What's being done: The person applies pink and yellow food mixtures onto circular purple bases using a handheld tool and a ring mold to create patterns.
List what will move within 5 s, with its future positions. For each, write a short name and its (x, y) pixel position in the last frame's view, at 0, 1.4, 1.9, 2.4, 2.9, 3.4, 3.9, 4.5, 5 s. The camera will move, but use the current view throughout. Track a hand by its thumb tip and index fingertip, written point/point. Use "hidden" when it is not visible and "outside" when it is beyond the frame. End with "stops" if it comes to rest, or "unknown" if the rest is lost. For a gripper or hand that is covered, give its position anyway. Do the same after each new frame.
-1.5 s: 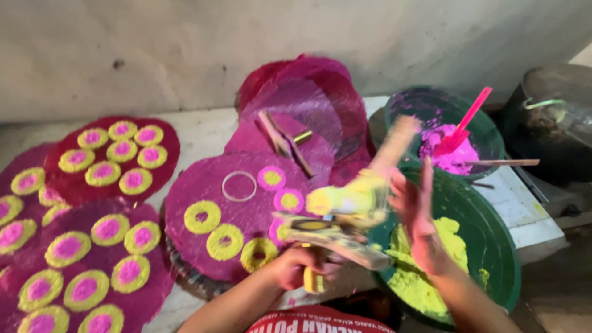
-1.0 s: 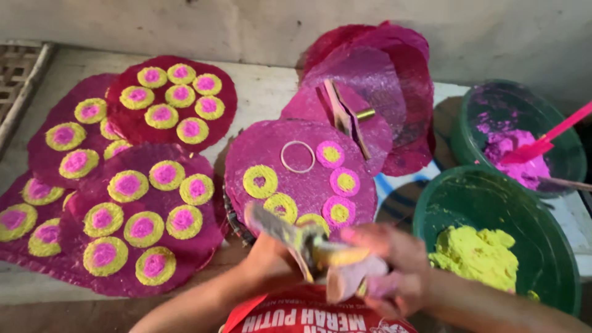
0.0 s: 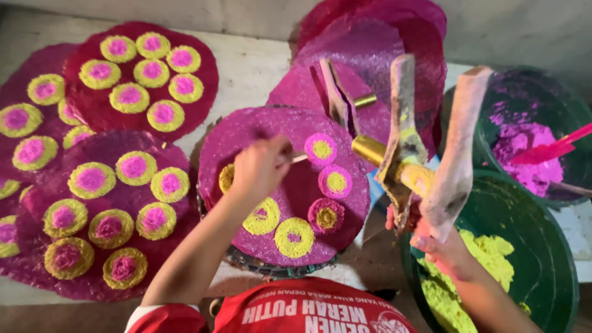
wooden dough press with brass barrel and yellow-coated plunger: (413, 171) (314, 180) (317, 177) (304, 182) (397, 170) (405, 172) (332, 167) (296, 144) (290, 133)
thin white ring mold: (290, 153) (288, 198) (288, 198) (288, 198) (294, 196) (282, 160) stops
left hand: (280, 163)/(281, 156) (230, 138)/(243, 129) (245, 136)/(255, 132) (230, 134)/(242, 133) (295, 221)/(289, 163) (287, 182)/(273, 128) (235, 106)/(292, 99) (208, 99)/(232, 107) (200, 86)/(227, 100)
right hand: (417, 240)/(396, 200) (355, 178)/(343, 208) (346, 180)/(343, 193) (335, 189)/(330, 206) (463, 191)/(396, 203) (469, 193)/(395, 197) (374, 170)/(354, 201) (322, 144)/(341, 179) (310, 136)/(318, 147)

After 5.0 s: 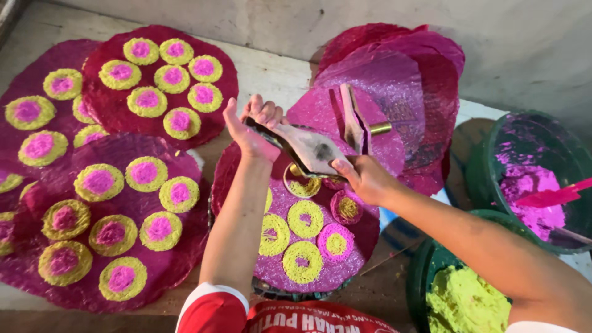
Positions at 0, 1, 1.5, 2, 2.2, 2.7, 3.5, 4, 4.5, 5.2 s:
wooden dough press with brass barrel and yellow-coated plunger: (313, 155) (418, 167) (439, 173) (360, 280) (353, 302) (340, 280) (420, 213) (428, 207) (433, 204) (455, 269)
thin white ring mold: (302, 180) (305, 173) (278, 150) (302, 164) stops
flat dough spatula stick: hidden hidden hidden hidden hidden hidden (475, 314) (471, 291) outside (526, 296)
left hand: (230, 101)/(254, 117) (301, 197)/(304, 146) (278, 175)/(271, 116) (346, 303)/(362, 258) (344, 328)/(356, 306) (332, 275)/(335, 262) (422, 241)/(421, 232) (430, 235)/(429, 211) (435, 232)/(436, 208) (458, 291)/(473, 233)
right hand: (334, 161)/(336, 171) (464, 193)/(418, 201) (489, 207)/(435, 209) outside/(419, 286) outside/(442, 317) outside (485, 325)/(479, 320) (482, 313)/(480, 307) outside (568, 322)/(554, 304)

